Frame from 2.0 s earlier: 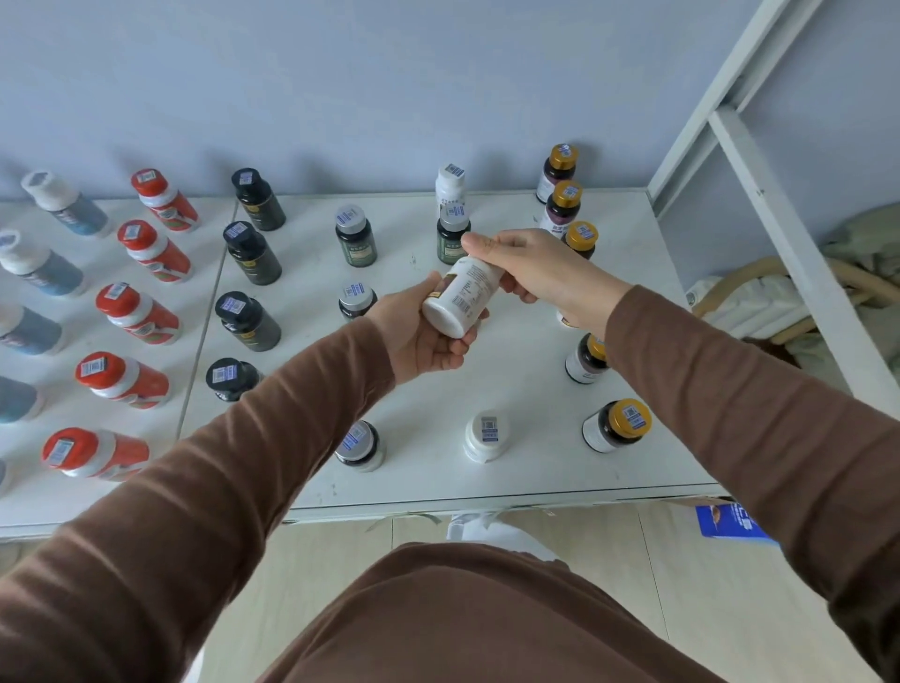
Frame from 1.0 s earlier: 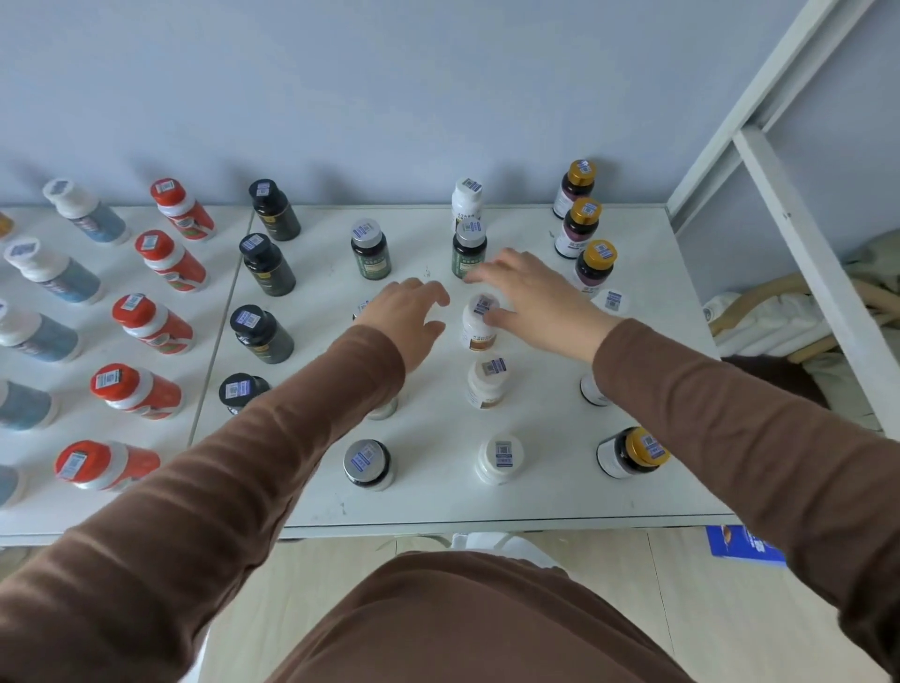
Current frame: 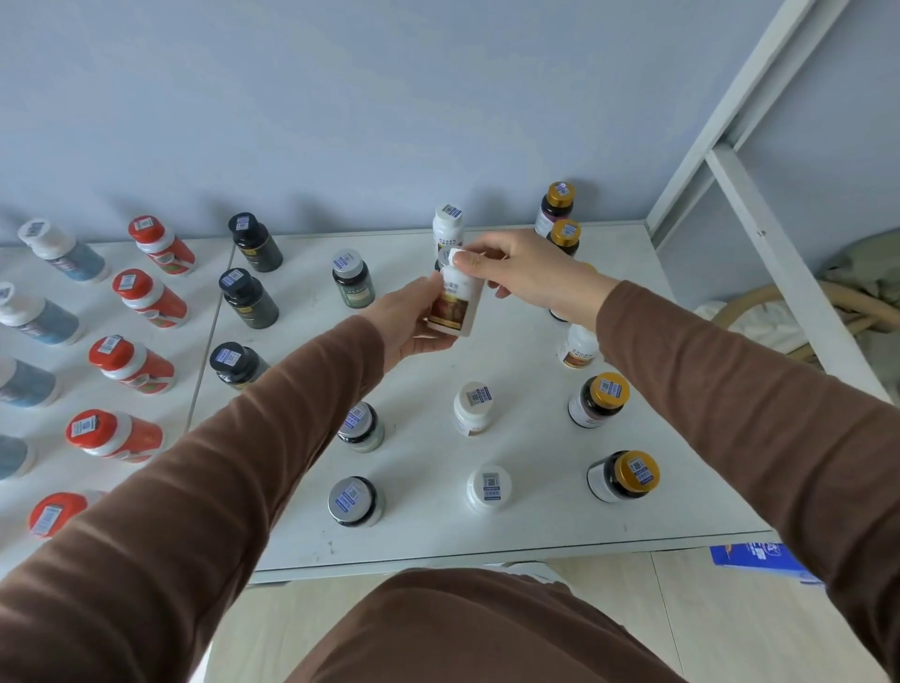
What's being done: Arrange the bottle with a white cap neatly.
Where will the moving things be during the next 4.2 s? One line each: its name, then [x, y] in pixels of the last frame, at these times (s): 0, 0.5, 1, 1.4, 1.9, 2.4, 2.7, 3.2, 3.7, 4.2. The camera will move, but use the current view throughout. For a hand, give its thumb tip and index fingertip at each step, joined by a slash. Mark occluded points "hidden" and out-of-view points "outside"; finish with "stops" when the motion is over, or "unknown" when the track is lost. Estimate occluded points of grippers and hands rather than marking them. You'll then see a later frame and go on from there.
white bottle with white cap: [456, 296] [464, 334] stops
dark green bottle with silver cap: [450, 275] [450, 275] [449, 276] [444, 232] [440, 222] [353, 218] [350, 227] stops
left hand: [442, 276]/[459, 297] [438, 325]/[438, 309] [424, 276]/[419, 259] [423, 213]/[456, 254] [420, 209]/[441, 227] [319, 223]/[323, 218] [314, 235]/[315, 228] [405, 235]/[407, 222] [418, 209]/[425, 233] [421, 206]/[453, 237]
right hand: [454, 255]/[455, 262] [460, 339]/[451, 307] [454, 273]/[434, 254] [449, 181]/[465, 214] [436, 179]/[437, 185] [346, 205]/[341, 196] [346, 220]/[341, 197] [451, 204]/[441, 190] [448, 187]/[444, 198] [443, 178]/[453, 212]

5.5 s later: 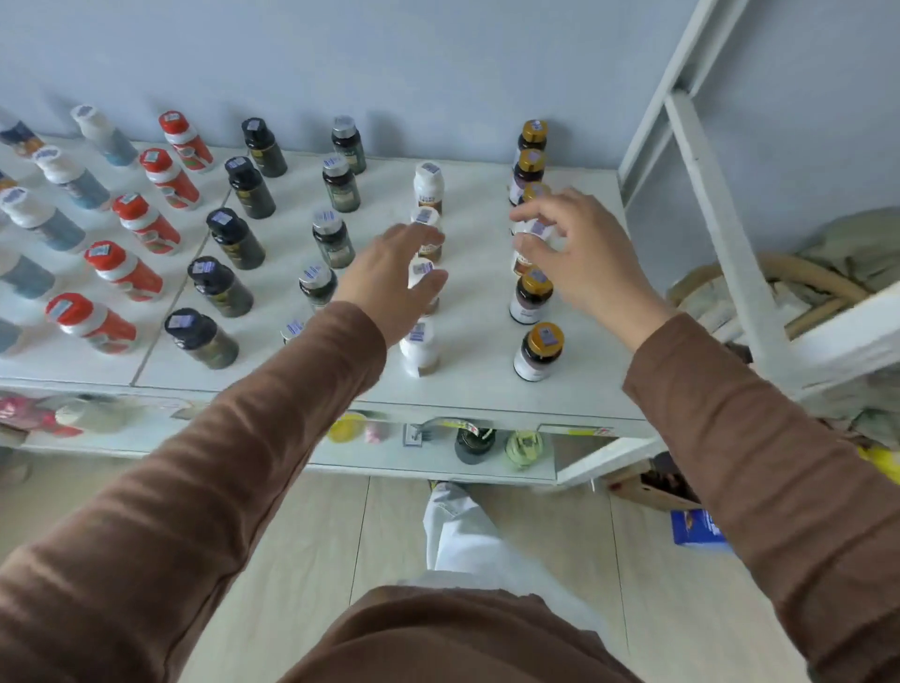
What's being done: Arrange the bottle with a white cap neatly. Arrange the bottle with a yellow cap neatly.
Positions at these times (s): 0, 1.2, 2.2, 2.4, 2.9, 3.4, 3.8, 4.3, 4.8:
dark bottle with yellow cap: [539, 351] [539, 351] [529, 339] [528, 334] [536, 364] stops
dark bottle with yellow cap: [532, 296] [532, 296] [532, 296] [532, 296] [532, 296] [532, 298] [532, 260] [540, 277] [532, 303]
left hand: [439, 271]/[441, 241] [523, 422]/[506, 386] [512, 323]/[555, 360] [511, 324]/[536, 349] [510, 368]/[515, 347] [503, 289]/[502, 275] [520, 230]/[544, 278] [531, 268]/[537, 266] [504, 264]/[505, 250]
right hand: [517, 237]/[511, 220] [608, 433]/[611, 396] [535, 280]/[552, 318] [535, 288]/[535, 313] [536, 370]/[531, 330] [541, 298]/[524, 268] [556, 205]/[563, 241] [546, 247]/[545, 228] [526, 286]/[527, 253]

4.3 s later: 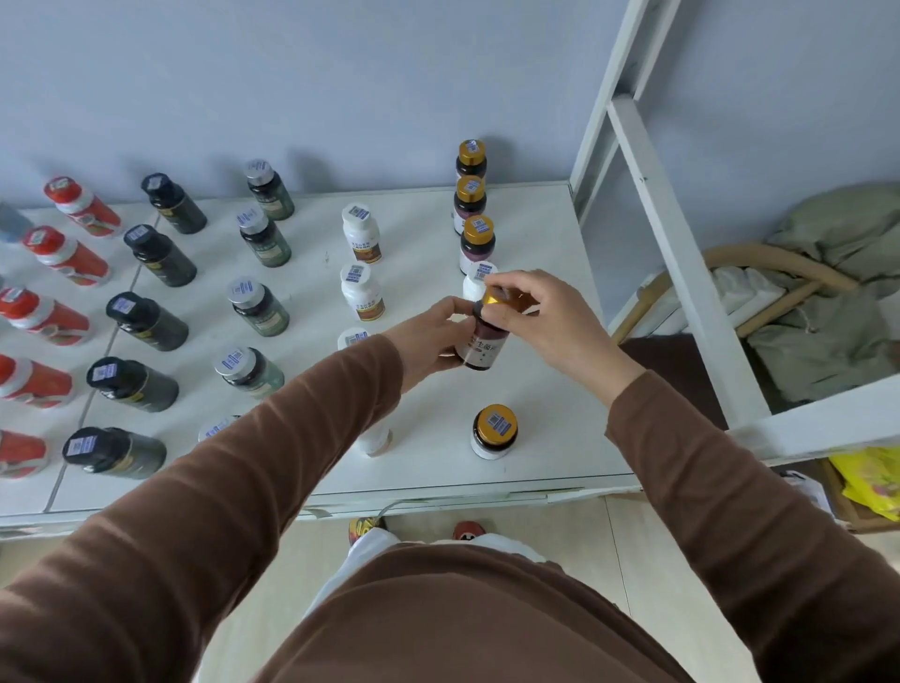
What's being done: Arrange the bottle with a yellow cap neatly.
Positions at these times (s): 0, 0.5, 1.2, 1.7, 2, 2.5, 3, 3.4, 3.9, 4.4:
white bottle with white cap: [478, 282] [478, 282] [473, 258] [463, 234] [419, 182] [360, 178] stops
dark bottle with yellow cap: [488, 332] [484, 358] stops
dark bottle with yellow cap: [477, 242] [477, 242] [477, 242] [477, 242] [477, 242] [477, 242] [477, 242] [476, 246] [465, 219] [484, 252]
left hand: [476, 326]/[483, 318] [448, 319]/[449, 300] [456, 231]/[482, 271] [450, 219]/[464, 230] [399, 182]/[411, 176] [322, 186]/[322, 174] [371, 181]/[377, 164] [436, 248]/[436, 235] [446, 199]/[494, 235] [476, 252]/[480, 234]
right hand: [487, 306]/[485, 280] [472, 348]/[471, 307] [483, 202]/[495, 246] [466, 197]/[465, 194] [404, 165]/[415, 148] [347, 176]/[357, 160] [434, 143]/[426, 130] [481, 240]/[469, 223] [475, 149]/[491, 197] [475, 230]/[476, 200]

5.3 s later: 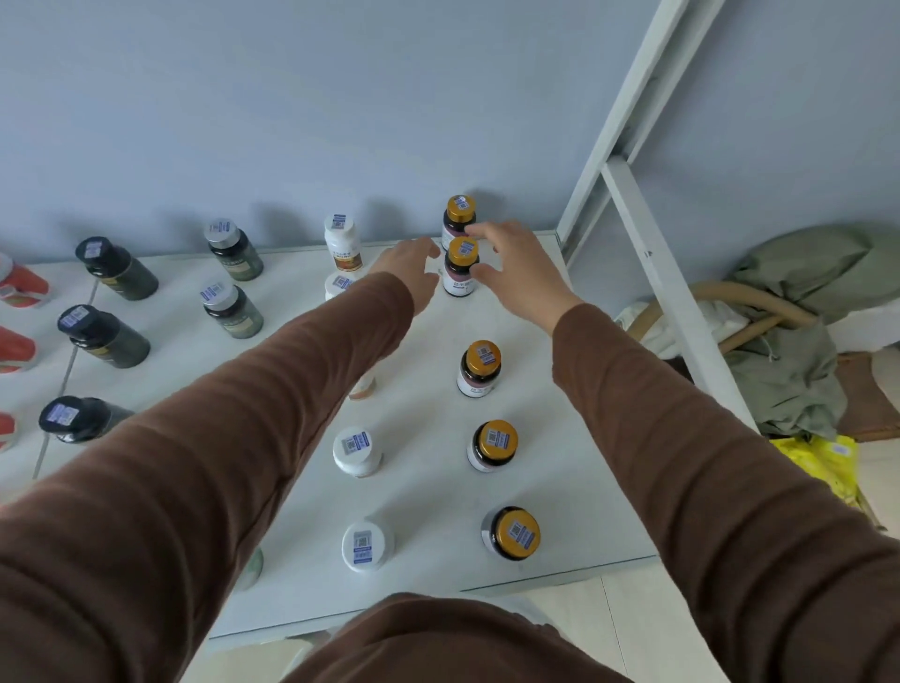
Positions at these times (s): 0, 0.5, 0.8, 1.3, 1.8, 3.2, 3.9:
dark bottle with yellow cap: [460, 266] [465, 257] [457, 233] [469, 266] [472, 307] stops
dark bottle with yellow cap: [457, 218] [457, 218] [457, 218] [457, 218] [457, 218] [454, 216] [458, 245]
left hand: [433, 268]/[432, 247] [450, 246]/[457, 257] [442, 223]/[477, 251] [464, 270]/[463, 257] [442, 281]/[437, 259] [446, 213]/[453, 210] [437, 245]/[425, 233]
right hand: [475, 267]/[468, 233] [472, 224]/[468, 220] [470, 186]/[468, 214] [464, 256]/[467, 233] [458, 289]/[464, 254] [447, 191]/[454, 180] [446, 243]/[458, 213]

